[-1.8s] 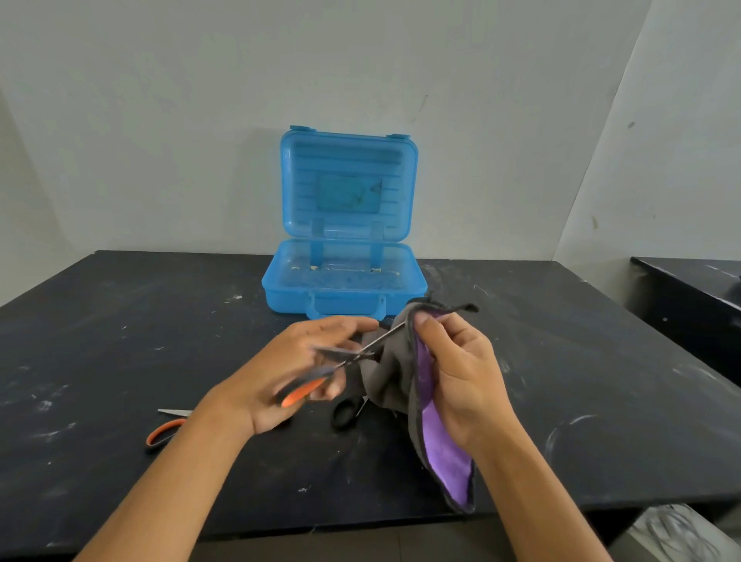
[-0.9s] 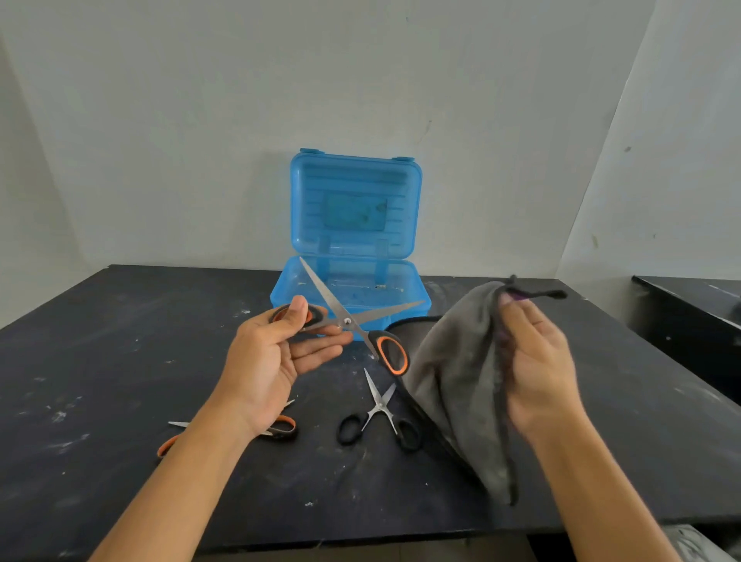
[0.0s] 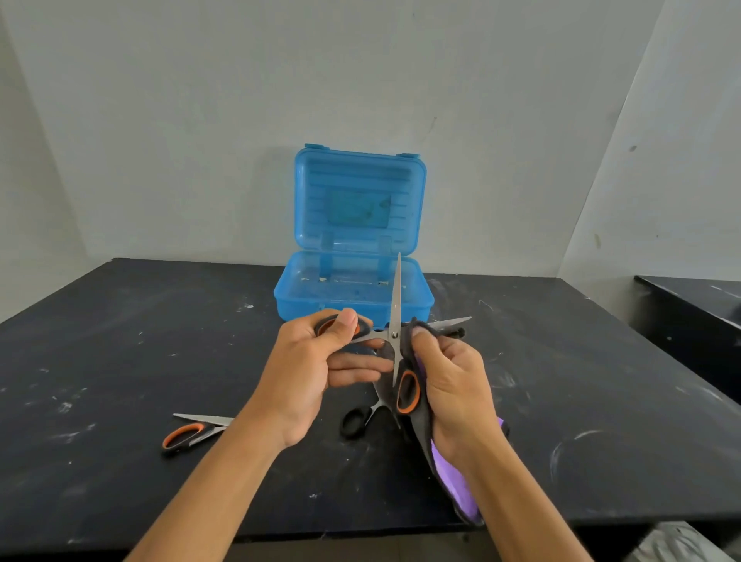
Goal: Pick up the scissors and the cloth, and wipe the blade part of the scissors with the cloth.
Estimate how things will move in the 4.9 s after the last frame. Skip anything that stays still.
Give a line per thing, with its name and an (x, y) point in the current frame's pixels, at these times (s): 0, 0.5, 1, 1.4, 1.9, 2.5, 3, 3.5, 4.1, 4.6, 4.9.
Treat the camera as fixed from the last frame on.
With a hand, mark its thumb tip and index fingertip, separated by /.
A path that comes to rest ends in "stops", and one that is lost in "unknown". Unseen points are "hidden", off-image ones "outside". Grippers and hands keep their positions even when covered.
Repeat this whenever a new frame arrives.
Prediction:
orange-and-black handled scissors: (394, 335) (388, 344) (390, 344) (390, 344) (386, 342) (390, 346) (380, 342) (355, 354) (392, 380) (389, 391) (388, 387)
purple and grey cloth: (442, 446) (438, 425) (442, 425) (434, 427) (423, 434) (437, 420) (449, 409) (455, 409) (462, 458) (459, 469) (458, 463)
left hand: (350, 309)/(369, 325) (349, 322)/(363, 335) (350, 320)/(364, 334) (352, 319)/(365, 333) (351, 318)/(363, 332) (349, 323)/(364, 336) (341, 314)/(354, 330) (325, 304)/(335, 313) (383, 318)/(382, 322) (382, 327)/(381, 332) (382, 326)/(381, 329)
right hand: (403, 324)/(385, 341) (426, 339)/(413, 339) (432, 344)/(413, 340) (423, 335)/(406, 347) (393, 346)/(389, 337) (433, 338)/(421, 342) (467, 332)/(456, 338) (451, 330)/(439, 335) (399, 356)/(398, 375) (397, 372)/(390, 384) (397, 362)/(395, 385)

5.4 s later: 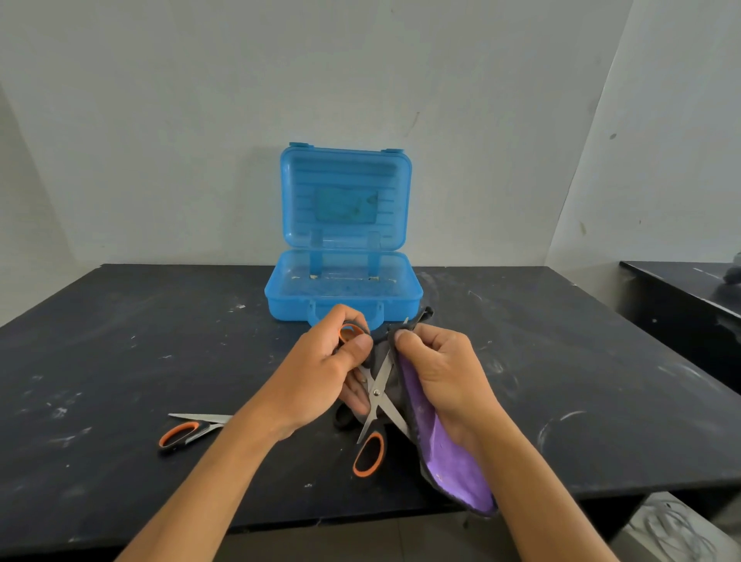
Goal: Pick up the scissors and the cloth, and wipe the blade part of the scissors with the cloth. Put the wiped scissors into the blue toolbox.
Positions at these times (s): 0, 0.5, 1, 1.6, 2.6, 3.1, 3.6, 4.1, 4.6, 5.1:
orange-and-black handled scissors: (376, 394) (371, 389) (373, 394) (371, 383) (362, 381) (359, 366) (360, 354) (351, 309) (385, 298) (383, 289)
purple and grey cloth: (431, 429) (425, 420) (434, 424) (432, 429) (431, 457) (429, 444) (431, 439) (451, 380) (465, 410) (470, 415)
left hand: (366, 335)/(369, 338) (363, 331)/(366, 333) (365, 334)/(370, 341) (362, 322)/(369, 324) (359, 319)/(363, 326) (342, 311)/(346, 316) (332, 307)/(339, 310) (304, 286)/(306, 290) (338, 295)/(343, 301) (335, 295)/(345, 299)
right hand: (393, 332)/(394, 362) (399, 319)/(381, 349) (398, 334)/(394, 346) (391, 332)/(380, 341) (357, 370)/(362, 373) (373, 373)/(364, 377) (400, 374)/(395, 375) (475, 306)/(472, 303) (467, 336)/(456, 326) (401, 312)/(395, 304)

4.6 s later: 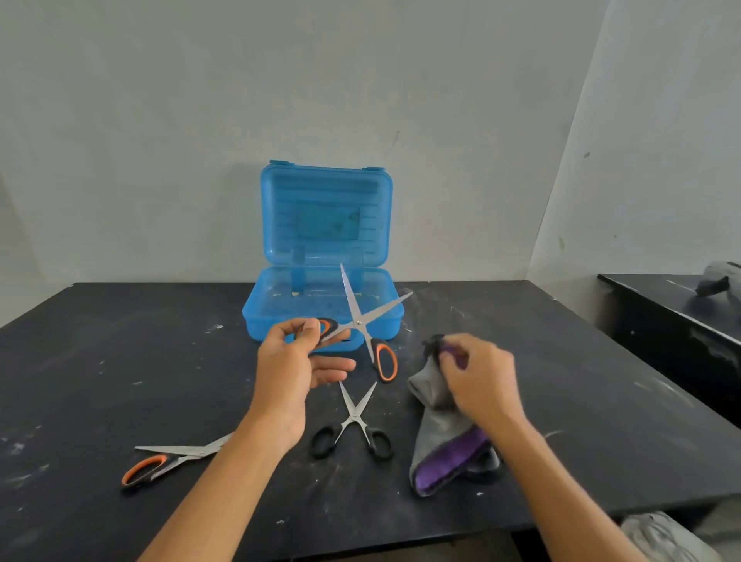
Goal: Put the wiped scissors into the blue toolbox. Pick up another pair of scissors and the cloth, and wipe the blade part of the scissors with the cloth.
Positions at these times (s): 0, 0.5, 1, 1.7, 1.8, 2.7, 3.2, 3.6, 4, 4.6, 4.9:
orange-and-black handled scissors: (359, 323) (356, 314) (351, 303) (338, 272) (338, 265) (343, 316) (362, 317) stops
black-handled scissors: (354, 417) (354, 417) (354, 417) (354, 417) (354, 417) (354, 417) (354, 417) (354, 417) (354, 417) (353, 411) (339, 361)
left hand: (313, 319)/(318, 325) (310, 319)/(321, 323) (328, 344)/(326, 346) (336, 332)/(323, 328) (326, 332)/(318, 318) (292, 293)/(287, 275) (298, 289)/(295, 274) (306, 299)/(302, 276) (321, 380)/(319, 350) (336, 440)/(333, 407) (317, 387)/(319, 376)
right hand: (446, 357)/(435, 347) (377, 335)/(372, 327) (359, 330)/(364, 327) (324, 305)/(336, 287) (333, 300)/(337, 280) (360, 324)/(348, 323) (361, 310)/(353, 306) (368, 302)/(358, 285) (365, 380)/(359, 354) (362, 429)/(369, 411) (348, 389)/(350, 357)

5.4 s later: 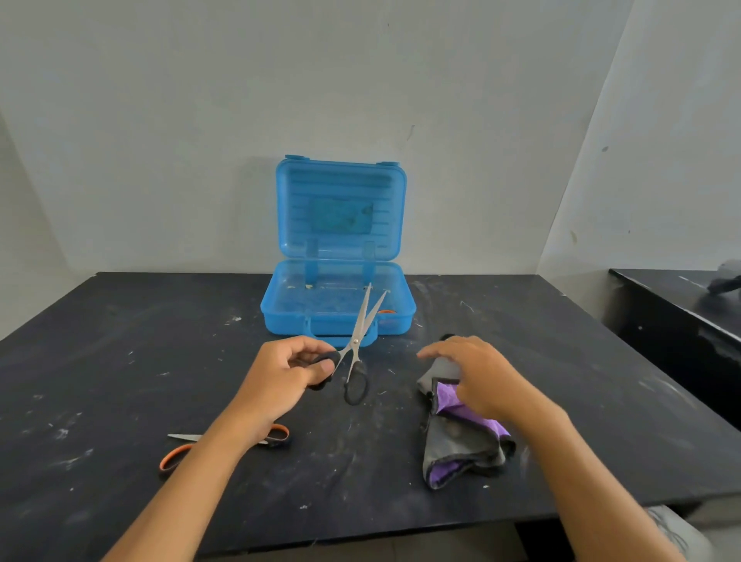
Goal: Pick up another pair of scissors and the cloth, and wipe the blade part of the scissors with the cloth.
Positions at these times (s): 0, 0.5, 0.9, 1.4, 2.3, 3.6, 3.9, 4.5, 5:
purple and grey cloth: (461, 424) (458, 425) (445, 435) (423, 442) (396, 420) (359, 420) (361, 428) (397, 406) (377, 419)
black-handled scissors: (354, 343) (348, 383) (330, 373) (339, 343) (337, 316) (337, 325) (353, 331) (350, 303) (356, 327)
left hand: (330, 363)/(336, 353) (311, 363)/(330, 355) (288, 348)/(304, 351) (295, 350)/(308, 337) (300, 326)/(311, 320) (300, 331)/(314, 325) (317, 334)/(335, 329) (309, 305)/(324, 299) (314, 322)/(333, 324)
right hand: (466, 381)/(417, 356) (427, 377)/(442, 378) (431, 343)/(447, 360) (391, 343)/(388, 340) (407, 327)/(397, 312) (367, 328)/(358, 310) (364, 329)/(353, 328) (392, 284)/(397, 288) (365, 310)/(354, 324)

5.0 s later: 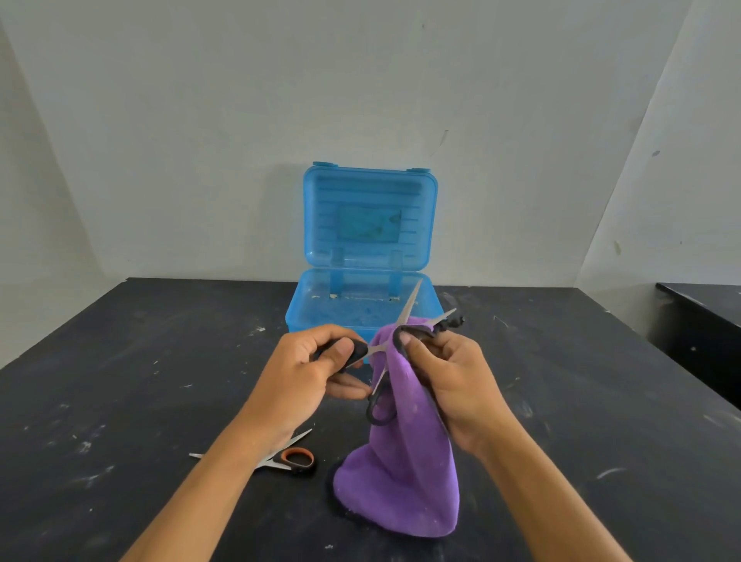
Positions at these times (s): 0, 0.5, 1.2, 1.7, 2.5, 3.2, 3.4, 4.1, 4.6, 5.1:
purple and grey cloth: (408, 446) (407, 455) (405, 452) (406, 462) (408, 464) (411, 470) (407, 469) (406, 471) (409, 465) (409, 465)
black-handled scissors: (388, 346) (383, 351) (384, 349) (382, 353) (386, 361) (382, 367) stops
left hand: (344, 342)/(365, 346) (362, 361)/(356, 345) (356, 354)/(356, 345) (354, 354)/(354, 348) (359, 362)/(359, 353) (355, 368)/(358, 362) stops
right hand: (401, 332)/(386, 345) (386, 343)/(377, 348) (402, 332)/(385, 352) (393, 346)/(382, 370) (399, 348)/(391, 373) (404, 356)/(395, 361) (397, 354)/(385, 368) (396, 360)/(388, 366) (431, 338)/(409, 357) (433, 339)/(406, 361)

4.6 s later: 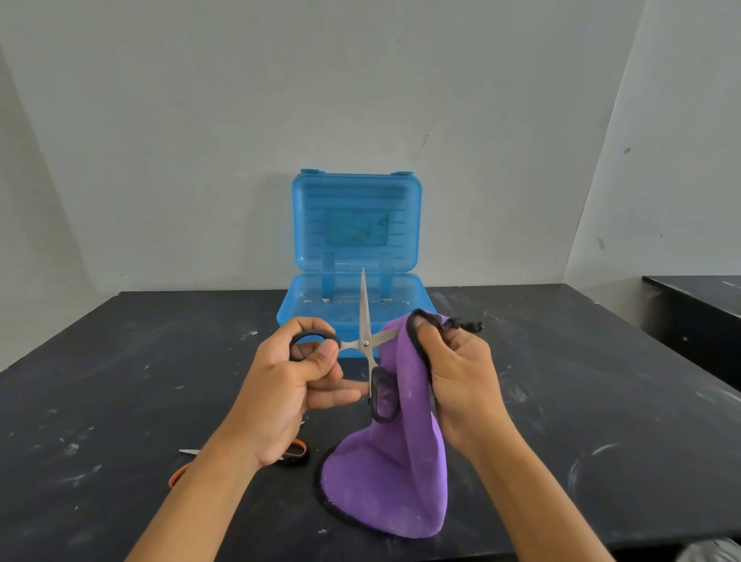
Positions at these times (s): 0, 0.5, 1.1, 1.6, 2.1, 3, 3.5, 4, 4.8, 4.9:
purple and grey cloth: (399, 440) (400, 441) (392, 441) (387, 435) (383, 433) (386, 414) (385, 426) (395, 425) (391, 466) (391, 468)
black-handled scissors: (366, 343) (368, 345) (364, 337) (367, 338) (364, 335) (366, 337) (361, 341) (342, 367) (347, 382) (348, 383)
left hand: (336, 348)/(339, 336) (338, 347)/(340, 336) (335, 337)/(337, 330) (338, 338)/(341, 331) (335, 338)/(338, 328) (337, 341)/(340, 331) (329, 342)/(333, 333) (309, 358)/(317, 353) (331, 351)/(332, 354) (330, 349)/(331, 355)
right hand: (416, 314)/(396, 336) (418, 315)/(394, 340) (397, 314)/(378, 341) (385, 321)/(367, 348) (381, 319)/(364, 340) (402, 313)/(381, 328) (380, 336)/(372, 334) (428, 309)/(393, 330) (359, 392)/(353, 392) (363, 395)/(358, 397)

